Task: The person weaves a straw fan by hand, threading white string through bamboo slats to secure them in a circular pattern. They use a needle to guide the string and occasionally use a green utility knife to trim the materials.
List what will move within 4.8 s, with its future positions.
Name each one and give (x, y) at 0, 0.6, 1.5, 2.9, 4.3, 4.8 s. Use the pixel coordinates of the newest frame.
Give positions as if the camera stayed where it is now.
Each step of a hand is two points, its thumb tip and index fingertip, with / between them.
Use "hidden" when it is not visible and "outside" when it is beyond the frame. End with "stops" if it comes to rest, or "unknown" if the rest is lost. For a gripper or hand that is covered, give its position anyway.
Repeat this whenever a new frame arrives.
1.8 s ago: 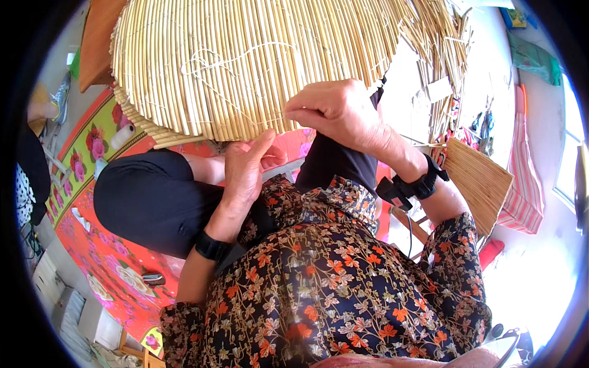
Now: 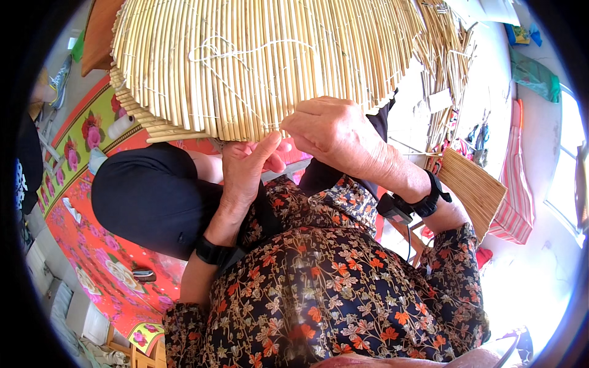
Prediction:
round woven straw mat: (262, 60) (260, 57) (265, 36) outside (450, 168) (317, 147)
white string: (230, 55) (229, 55) (238, 51) outside hidden hidden
left hand: (275, 135)/(278, 140) (271, 138)/(277, 143) (237, 122)/(239, 134) (255, 78)/(330, 43) unknown
right hand: (300, 136)/(310, 134) (289, 138)/(289, 136) (298, 110)/(305, 110) (444, 69)/(415, 64) unknown

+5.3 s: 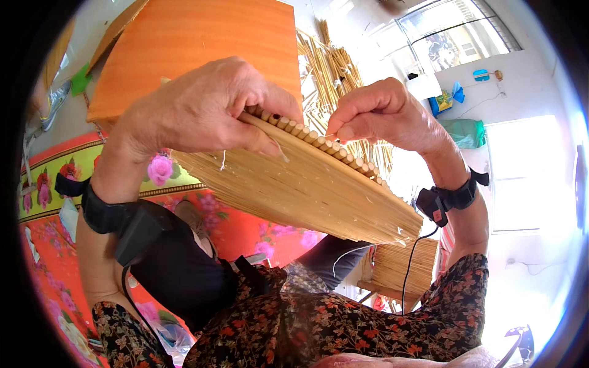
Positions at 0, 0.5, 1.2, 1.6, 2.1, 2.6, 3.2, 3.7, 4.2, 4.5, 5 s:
round woven straw mat: (299, 189) (302, 192) (302, 191) (299, 186) (300, 165) (301, 192) (303, 204) (308, 200) (306, 205) (305, 202) (309, 200)
thin metal needle: (328, 136) hidden hidden hidden (323, 128) (309, 172) hidden hidden hidden hidden hidden
left hand: (266, 155)/(288, 131) (274, 159)/(299, 137) (274, 160)/(303, 139) (271, 151)/(298, 130) (302, 123)/(325, 111) (281, 170)/(323, 152) (268, 187)/(301, 165) (281, 191)/(294, 160) (268, 191)/(298, 164) (258, 184)/(283, 160) (251, 189)/(283, 163)
right hand: (342, 135)/(331, 134) (339, 143)/(325, 140) (342, 149)/(325, 143) (339, 140)/(323, 138) (352, 122)/(338, 119) (357, 160)/(336, 159) (339, 175)/(324, 172) (339, 165)/(326, 164) (344, 174)/(333, 174) (344, 161)/(327, 149) (398, 257)/(382, 257)

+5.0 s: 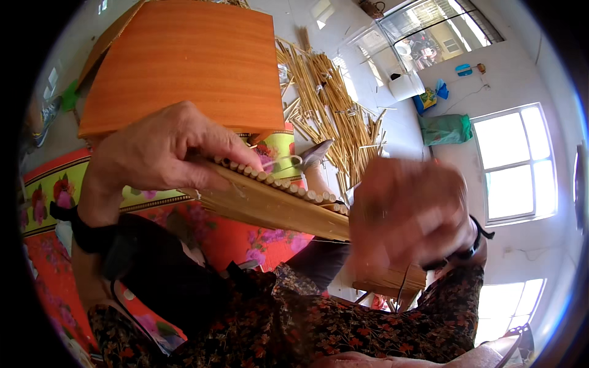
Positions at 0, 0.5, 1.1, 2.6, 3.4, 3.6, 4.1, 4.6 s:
round woven straw mat: (281, 204) (281, 211) (275, 217) (243, 262) stops
white string: (285, 159) hidden hidden (217, 215) (220, 209) (216, 211) (212, 213) (210, 213)
thin metal needle: hidden hidden (283, 197) (245, 255) (247, 258) (246, 265) (239, 265) (238, 264)
left hand: (223, 197)/(253, 169) (220, 200)/(247, 178) (223, 216)/(256, 192) (178, 299)/(202, 285) (179, 307)/(189, 277) (177, 305)/(196, 280) (171, 297)/(195, 281) (164, 290)/(193, 280)
right hand: (368, 260)/(349, 260) (285, 186)/(275, 183) (303, 193)/(297, 192) (278, 235)/(261, 229) (277, 239)/(265, 232) (276, 250)/(260, 240) (272, 258)/(258, 243) (272, 261)/(257, 243)

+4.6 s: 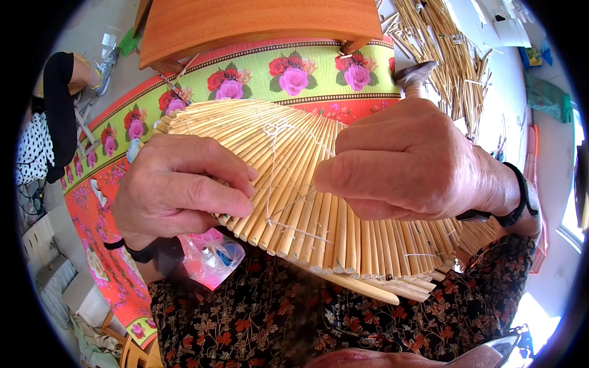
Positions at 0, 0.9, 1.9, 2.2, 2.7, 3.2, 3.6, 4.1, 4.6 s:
round woven straw mat: (308, 186) (325, 142) (318, 147) (319, 148) (320, 148) (320, 147) (326, 128) (329, 109) (326, 106)
thin metal needle: (302, 196) (359, 86) (356, 95) hidden hidden hidden hidden hidden hidden
left hand: (219, 211)/(248, 206) (273, 120)/(308, 84) (275, 129)/(306, 91) (276, 130)/(305, 92) (277, 130)/(305, 91) (276, 126)/(304, 87) (291, 101)/(318, 69) (304, 70)/(330, 47) (303, 72)/(329, 46)
right hand: (343, 198)/(330, 176) (384, 87)/(371, 80) (372, 94)/(358, 92) (364, 95)/(357, 93) (361, 96)/(354, 95) (357, 97)/(346, 98) (374, 84)/(359, 75) (381, 54)/(367, 58) (384, 56)/(374, 59)

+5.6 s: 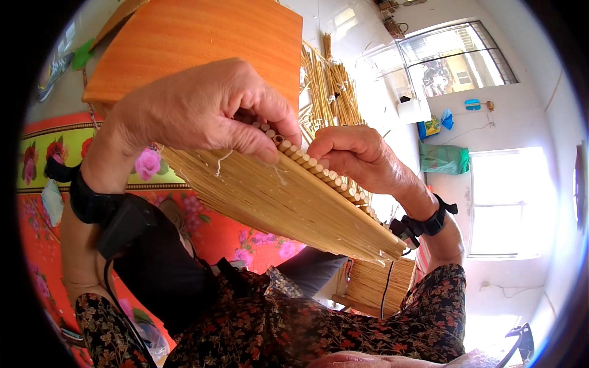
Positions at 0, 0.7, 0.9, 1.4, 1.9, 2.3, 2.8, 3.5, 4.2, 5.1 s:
round woven straw mat: (281, 202) (283, 196) (284, 195) (304, 198) (311, 217) (407, 232) (387, 208) (311, 176) (317, 185) (318, 185)
thin metal needle: hidden (274, 169) (272, 171) (260, 167) hidden hidden hidden hidden hidden hidden
left hand: (271, 167)/(291, 146) (270, 166)/(279, 141) (269, 165)/(279, 141) (257, 152)/(272, 138) (242, 176)/(248, 149) (346, 148)/(344, 107) (359, 231)/(387, 223) (274, 239)/(294, 230) (290, 242)/(300, 235) (292, 242)/(306, 232)
right hand: (317, 161)/(307, 161) (311, 194)/(296, 130) (311, 194)/(293, 122) (352, 187)/(317, 110) (354, 247)/(362, 228) (438, 255)/(444, 244) (405, 228)/(417, 221) (318, 254)/(319, 252) (292, 250)/(290, 235) (275, 253)/(272, 244)

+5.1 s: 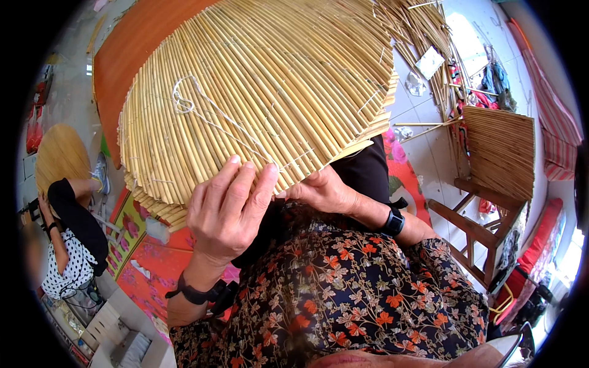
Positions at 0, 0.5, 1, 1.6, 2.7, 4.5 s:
round woven straw mat: (258, 97) (259, 84) (256, 76) (243, 87) (249, 94) outside
white string: (198, 103) (322, 155) (321, 167) (331, 153) (336, 169) (274, 61)
thin metal needle: hidden hidden hidden hidden (309, 207) (101, 31)
left hand: (260, 187)/(269, 168) (238, 169)/(253, 147) (238, 165)/(248, 139) (235, 168)/(245, 146) (250, 162)/(262, 145) unknown
right hand: (281, 193)/(273, 183) (376, 157)/(379, 154) (386, 172)/(383, 172) (405, 152)/(405, 156) (319, 211)/(323, 206) (126, 44)/(128, 31)

